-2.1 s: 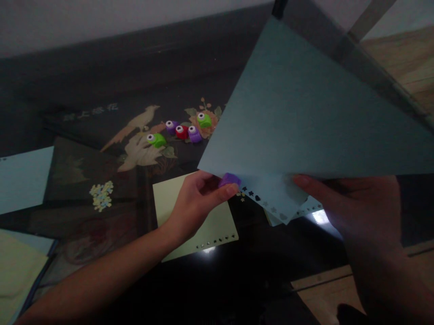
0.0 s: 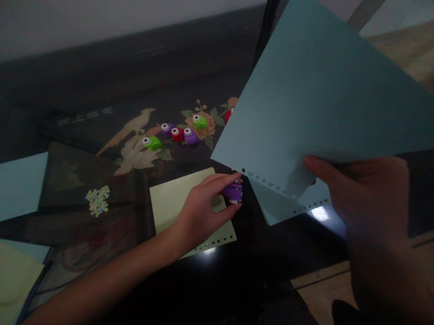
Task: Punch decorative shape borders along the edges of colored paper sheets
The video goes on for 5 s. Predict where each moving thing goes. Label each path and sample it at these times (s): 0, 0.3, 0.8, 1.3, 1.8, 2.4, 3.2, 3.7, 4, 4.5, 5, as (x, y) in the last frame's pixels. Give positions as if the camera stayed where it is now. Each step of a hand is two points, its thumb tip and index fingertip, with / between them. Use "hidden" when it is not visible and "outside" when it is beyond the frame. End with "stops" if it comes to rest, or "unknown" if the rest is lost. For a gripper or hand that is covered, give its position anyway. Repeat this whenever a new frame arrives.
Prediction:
light blue paper sheet with punched border: (315, 102) (315, 103) (317, 102) (334, 103) (401, 89) (336, 147) (280, 172) (299, 177) (292, 180) (288, 182) (286, 182)
purple craft punch: (233, 191) (232, 195) (230, 191) (226, 183) (226, 150) (234, 129) hidden hidden (234, 129) stops
left hand: (238, 203)/(245, 175) (230, 201)/(243, 182) (231, 198)/(239, 182) (230, 188)/(236, 170) (232, 157)/(236, 144) (232, 134)/(240, 118) (227, 135)/(231, 117) (250, 151)/(252, 147) (250, 156)/(253, 153) (246, 160)/(249, 158) (245, 160)/(248, 158)
right hand: (301, 163)/(307, 167) (301, 163)/(306, 167) (302, 162)/(308, 168) (317, 149)/(320, 156) (373, 139)/(373, 135) (343, 167)/(341, 162) (299, 170)/(290, 156) (322, 165)/(323, 140) (313, 172)/(315, 151) (308, 172)/(310, 156) (305, 174)/(306, 158)

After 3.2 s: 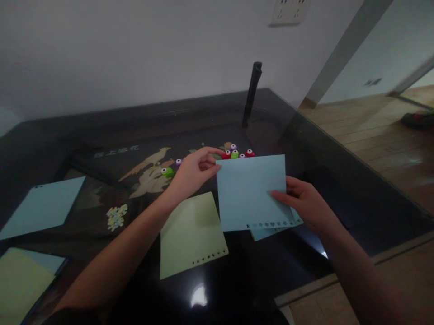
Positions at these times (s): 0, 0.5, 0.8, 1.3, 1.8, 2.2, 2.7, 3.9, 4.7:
light blue paper sheet with punched border: (255, 192) (273, 199) (270, 202) (269, 204) (268, 204) (268, 204) (269, 204) (258, 206) (258, 206)
left hand: (221, 168)/(224, 157) (238, 179)/(240, 177) (239, 184)/(242, 182) (237, 187)/(239, 186) (236, 187)/(238, 186) (236, 187)/(238, 185) (237, 187)/(239, 185) (173, 223)/(171, 200) (176, 229)/(173, 202)
right hand: (269, 192)/(266, 184) (287, 190)/(289, 173) (286, 196)/(287, 182) (284, 197)/(285, 185) (283, 199)/(283, 187) (282, 197)/(285, 188) (285, 194)/(285, 191) (209, 205)/(206, 187) (212, 202)/(207, 197)

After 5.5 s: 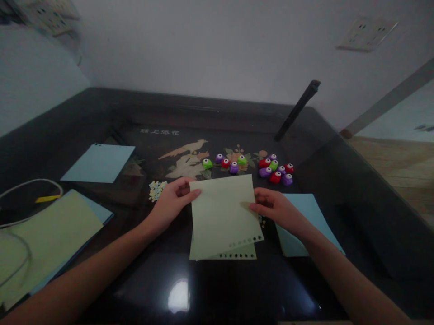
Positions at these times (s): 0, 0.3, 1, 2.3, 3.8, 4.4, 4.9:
light green paper sheet with punched border: (224, 215) (237, 197) (236, 198) (229, 195) (229, 204) (239, 178) (238, 181)
red craft punch: (225, 163) (225, 163) (225, 163) (225, 163) (251, 150) (300, 193) (283, 205)
left hand: (203, 191)/(199, 188) (218, 192)/(220, 195) (219, 207)/(214, 216) (218, 209)/(215, 214) (221, 213)/(216, 219) (230, 198)/(222, 202) (245, 205)/(241, 224)
right hand: (246, 205)/(242, 201) (254, 197)/(250, 194) (255, 195)/(254, 195) (253, 172)/(250, 170) (246, 155)/(245, 143) (303, 196)/(295, 181) (277, 216)/(280, 200)

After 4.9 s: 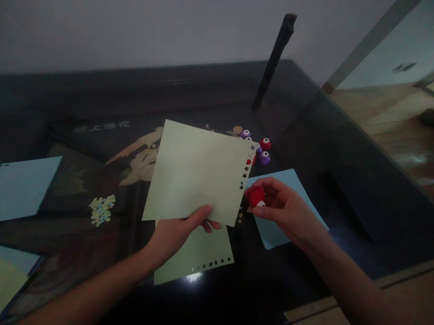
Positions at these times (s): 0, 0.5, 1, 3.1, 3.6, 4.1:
red craft punch: (256, 197) (247, 199) (248, 199) (243, 204) stops
right hand: (249, 213)/(254, 188) (244, 205)/(241, 191) (243, 207)/(243, 191) (238, 212)/(241, 198) stops

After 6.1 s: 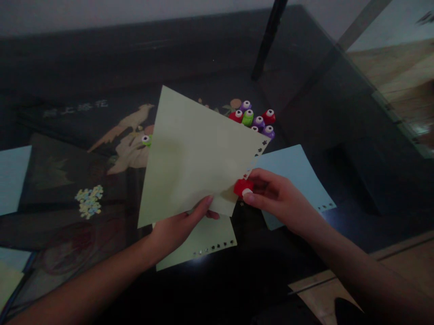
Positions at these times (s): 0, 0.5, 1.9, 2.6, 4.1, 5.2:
light green paper sheet with punched border: (199, 160) (196, 160) (196, 163) (201, 162) (204, 161) (220, 164)
red craft punch: (243, 189) (250, 183) (263, 162) (284, 122) (270, 125) (270, 125)
left hand: (210, 199)/(214, 219) (209, 198)/(213, 219) (206, 193)/(209, 218) (208, 192)/(209, 219) (209, 203)/(207, 229) (212, 195)/(209, 211)
right hand: (240, 196)/(241, 186) (247, 187)/(245, 176) (264, 168)/(257, 151) (274, 127)/(275, 121) (246, 196)/(250, 195) (244, 205)/(246, 207)

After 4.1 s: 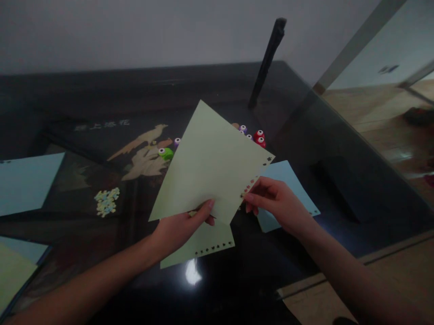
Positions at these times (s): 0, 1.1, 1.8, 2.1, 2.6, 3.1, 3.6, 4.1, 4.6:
light green paper sheet with punched border: (209, 169) (221, 171) (227, 183) (232, 178) (230, 181) (227, 180) (228, 181) (231, 180) (233, 183)
left hand: (211, 203)/(208, 228) (214, 197)/(210, 211) (227, 210)/(224, 208) (230, 211)/(226, 211) (225, 206)/(224, 212) (226, 210)/(225, 213) (229, 210)/(226, 215) (231, 210)/(228, 217) (235, 210)/(231, 216)
right hand: (241, 196)/(245, 197) (240, 202)/(242, 205) (233, 206)/(237, 210) (231, 210)/(238, 212) (232, 206)/(237, 213) (234, 208)/(238, 214) (233, 209)/(240, 216) (234, 208)/(245, 215) (236, 208)/(244, 213)

